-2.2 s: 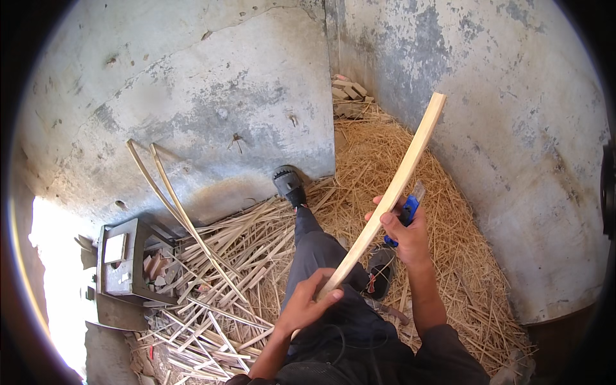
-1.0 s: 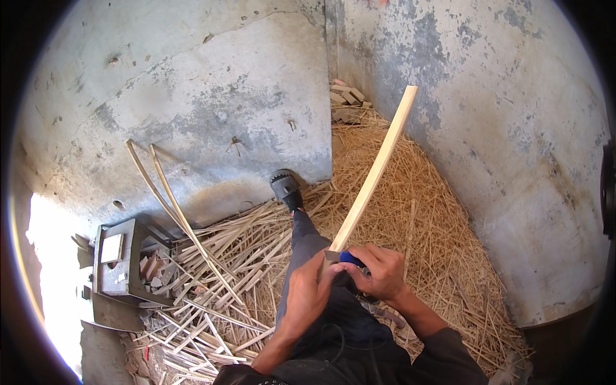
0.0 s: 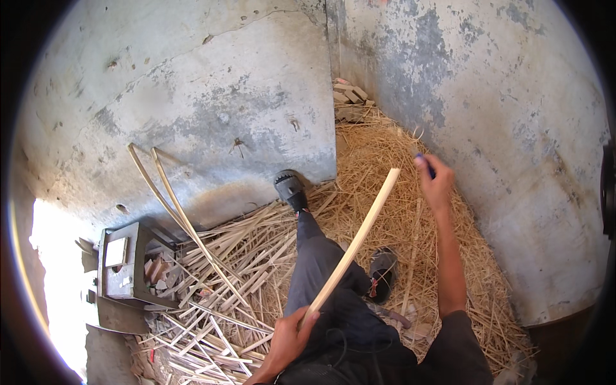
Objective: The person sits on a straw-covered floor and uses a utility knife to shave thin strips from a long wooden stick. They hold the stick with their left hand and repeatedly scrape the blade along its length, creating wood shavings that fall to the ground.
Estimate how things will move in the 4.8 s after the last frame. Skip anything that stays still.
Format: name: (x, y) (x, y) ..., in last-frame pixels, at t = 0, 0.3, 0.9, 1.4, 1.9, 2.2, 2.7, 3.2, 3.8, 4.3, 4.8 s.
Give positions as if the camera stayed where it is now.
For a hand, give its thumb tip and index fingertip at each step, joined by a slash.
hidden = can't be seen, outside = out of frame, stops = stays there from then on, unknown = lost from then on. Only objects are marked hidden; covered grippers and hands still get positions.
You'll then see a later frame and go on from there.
long pale wooden stick: (346, 260) (331, 246) (354, 222) (352, 250) (345, 247) (352, 232) (345, 250) (319, 262) (374, 237) (392, 225) (375, 213)
blue utility knife: (426, 166) (416, 191) (347, 268) (396, 210) (375, 243) (348, 270) (382, 226) (418, 203) (413, 212) (430, 209) (357, 274)
left hand: (315, 313)/(313, 310) (305, 303)/(313, 300) (333, 276)/(333, 283) (326, 295)/(332, 299) (320, 291)/(328, 295) (331, 279)/(331, 280) (322, 291)/(326, 296) (306, 302)/(301, 303) (327, 287)/(341, 290) (327, 291)/(343, 293) (354, 289)/(337, 268)
right hand: (416, 157)/(419, 156) (403, 187)/(404, 188) (339, 274)/(348, 262) (386, 208)/(389, 203) (363, 246)/(370, 236) (339, 275)/(348, 264) (371, 226)/(376, 219) (408, 201)/(411, 200) (396, 205)/(383, 207) (427, 191)/(410, 188) (347, 282)/(356, 266)

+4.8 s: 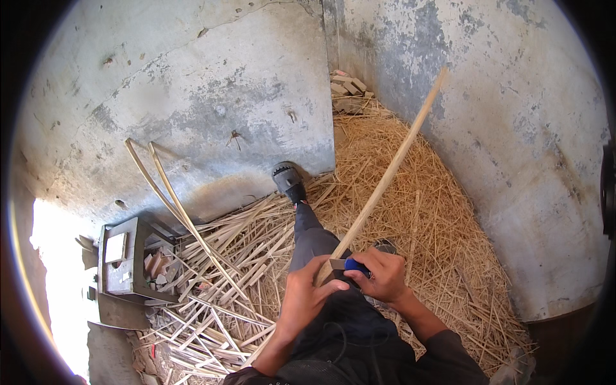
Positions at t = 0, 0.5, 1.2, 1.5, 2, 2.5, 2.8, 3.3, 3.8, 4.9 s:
long pale wooden stick: (372, 204) (368, 200) (369, 199) (368, 198) (366, 206) (358, 224) (341, 240) (322, 253) (353, 202) (369, 189)
blue utility knife: (353, 266) (348, 268) (351, 265) (349, 265) (350, 263) (383, 224) (390, 207) (448, 157) (369, 240) (345, 265)
left hand: (350, 281)/(333, 260) (354, 276)/(333, 258) (342, 265)/(332, 246) (342, 267)/(332, 250) (339, 268)/(332, 258) (328, 280)/(320, 275) (314, 292)/(306, 291) (285, 315)/(287, 318) (311, 273)/(328, 279) (335, 265)/(333, 280)
right hand: (343, 274)/(352, 258) (337, 274)/(347, 259) (341, 271)/(350, 256) (340, 272)/(349, 256) (341, 269)/(352, 255) (375, 227)/(384, 217) (383, 207)/(390, 200) (437, 146)/(436, 153) (357, 245)/(365, 233) (338, 271)/(345, 257)

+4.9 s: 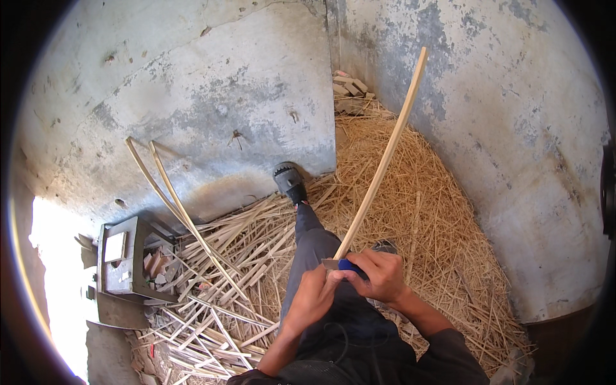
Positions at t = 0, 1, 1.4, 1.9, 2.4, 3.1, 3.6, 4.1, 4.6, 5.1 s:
long pale wooden stick: (372, 191) (363, 197) (358, 212) (343, 249) (325, 268) (351, 202) (375, 184) (377, 188) (367, 205) (349, 230)
blue utility knife: (347, 266) (344, 264) (356, 247) (393, 187) (439, 145) (376, 228) (361, 249) (364, 244) (375, 227) (395, 189)
left hand: (338, 266)/(336, 281) (327, 271)/(328, 278) (323, 281)/(324, 288) (311, 310)/(309, 320) (287, 330)/(291, 343) (317, 271)/(329, 280) (338, 269)/(337, 273) (336, 270)/(328, 272) (329, 281)/(321, 281) (317, 292)/(308, 291)
right hand: (341, 272)/(348, 258) (335, 271)/(348, 256) (345, 256)/(356, 244) (381, 188)/(388, 181) (426, 136)/(430, 141) (366, 232)/(368, 224) (350, 258)/(359, 242) (352, 253)/(365, 238) (364, 234)/(374, 221) (385, 192)/(391, 185)

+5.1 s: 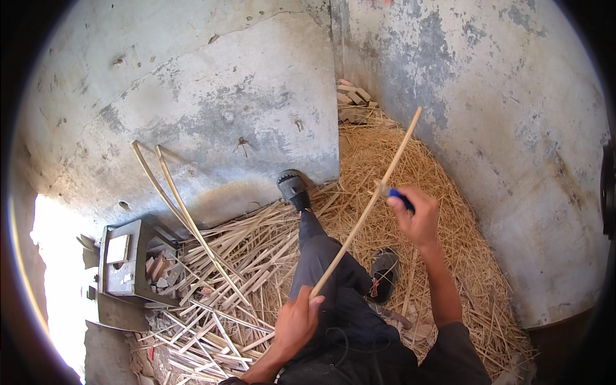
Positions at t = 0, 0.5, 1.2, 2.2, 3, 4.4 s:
long pale wooden stick: (352, 236) (332, 262) (367, 210) (365, 184) (366, 194) (354, 230)
blue utility knife: (398, 196) (446, 164) (395, 208) (351, 272) (358, 258) (432, 205)
left hand: (321, 297)/(312, 295) (294, 315)/(292, 317) (329, 282)/(338, 296) (351, 284)/(334, 265) (339, 269)/(332, 276) (323, 298)/(322, 310)
right hand: (388, 199)/(394, 192) (435, 155)/(438, 163) (370, 210)/(364, 207) (343, 278)/(351, 262) (348, 265)/(358, 252) (425, 200)/(423, 204)

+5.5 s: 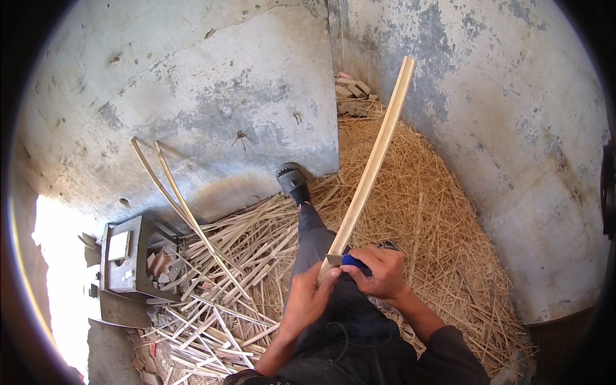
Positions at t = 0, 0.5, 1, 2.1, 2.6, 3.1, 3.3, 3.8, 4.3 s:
long pale wooden stick: (362, 194) (350, 198) (341, 236) (310, 237) (345, 206) (367, 215) (372, 215) (383, 200) (376, 191)
blue utility knife: (351, 261) (349, 252) (386, 186) (421, 187) (411, 200) (395, 204) (394, 204) (398, 212) (369, 243)
left hand: (337, 268)/(334, 277) (327, 270)/(325, 284) (316, 295)/(313, 309) (299, 290)/(297, 305) (317, 265)/(334, 280) (327, 268)/(341, 295) (329, 268)/(346, 291) (337, 272)/(346, 291) (336, 268)/(342, 290)
right hand: (341, 267)/(351, 254) (341, 257)/(351, 246) (376, 187)/(382, 184) (409, 187)/(425, 197) (401, 190)/(392, 190) (372, 211)/(364, 198) (369, 214)/(370, 204) (397, 212)/(385, 209) (359, 252)/(371, 236)

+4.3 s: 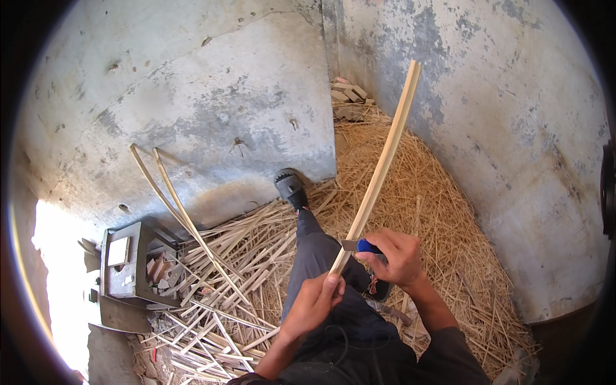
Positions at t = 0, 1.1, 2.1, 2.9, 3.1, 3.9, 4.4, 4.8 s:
long pale wooden stick: (372, 195) (358, 218) (315, 254) (372, 225) (372, 226) (378, 197) (373, 201) (368, 208)
blue utility knife: (365, 246) (369, 228) (427, 188) (408, 204) (409, 208) (373, 256) (360, 258) (361, 255)
left hand: (333, 272)/(339, 293) (325, 282)/(326, 302) (291, 298)/(309, 313) (327, 280)/(343, 295) (330, 282)/(342, 289) (343, 271)/(350, 269) (346, 269)/(339, 272) (341, 269)/(333, 277)
right hand: (355, 255)/(366, 240) (359, 236)/(369, 224) (416, 190)/(427, 193) (383, 207)/(376, 197) (383, 209)/(376, 199) (361, 263)/(371, 248) (351, 266)/(361, 252) (353, 263)/(365, 248)

